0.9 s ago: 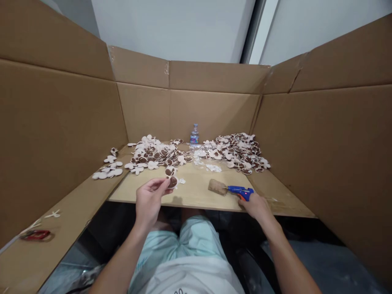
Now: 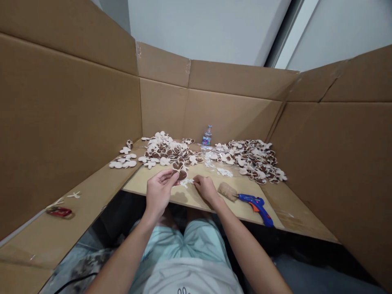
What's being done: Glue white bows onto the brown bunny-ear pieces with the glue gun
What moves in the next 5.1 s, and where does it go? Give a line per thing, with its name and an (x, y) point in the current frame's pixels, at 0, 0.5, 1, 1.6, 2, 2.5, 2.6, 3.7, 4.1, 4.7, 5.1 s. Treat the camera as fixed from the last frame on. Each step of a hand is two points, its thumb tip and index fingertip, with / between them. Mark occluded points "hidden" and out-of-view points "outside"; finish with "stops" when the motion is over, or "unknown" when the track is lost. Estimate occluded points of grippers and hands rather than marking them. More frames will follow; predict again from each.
blue hot glue gun: (257, 205) (257, 205) (257, 205) (257, 205) (257, 205) (257, 205) (257, 205) (257, 205) (258, 202) (256, 201) (262, 188)
brown felt cutout with white trim: (180, 171) (185, 175) (197, 182) (200, 186) (205, 192) (203, 197) (204, 199) hidden hidden hidden hidden
small white bow: hidden (202, 186) (203, 194) (204, 195) (206, 204) (206, 201) (208, 203) hidden hidden hidden hidden
brown felt cutout with white trim: hidden hidden hidden hidden hidden hidden hidden hidden hidden (196, 180) (205, 191)
left hand: (179, 173)/(175, 172) (185, 179)/(184, 179) (195, 189)/(200, 189) (200, 195)/(203, 193) (203, 201)/(203, 198) (210, 209)/(201, 204) (213, 214)/(205, 207) (176, 163)/(174, 159) (171, 157)/(168, 154) (195, 181)/(193, 182) (208, 196)/(209, 194)
right hand: (192, 179)/(193, 177) (203, 186)/(209, 183) (208, 198)/(213, 195) (209, 198)/(215, 195) (207, 211)/(212, 192) (211, 211)/(204, 198) (212, 212)/(205, 201) (254, 192)/(252, 179) (257, 188)/(255, 193) (257, 207)/(261, 210) (254, 196)/(257, 200)

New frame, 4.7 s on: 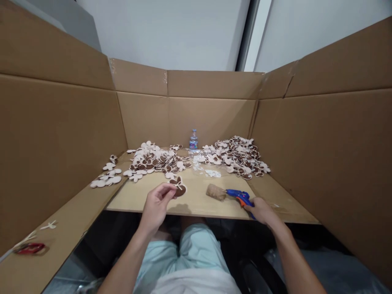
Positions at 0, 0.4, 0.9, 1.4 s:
blue hot glue gun: (243, 198) (243, 185) (226, 203) (229, 205)
brown felt cutout with white trim: (178, 188) (186, 198) (203, 213) (201, 213)
left hand: (177, 189)/(176, 190) (189, 203)/(190, 201) (209, 219)/(208, 217) (206, 226)/(202, 211)
right hand: (244, 204)/(248, 207) (237, 194)/(241, 198) (210, 215)/(220, 215) (211, 220)/(219, 216)

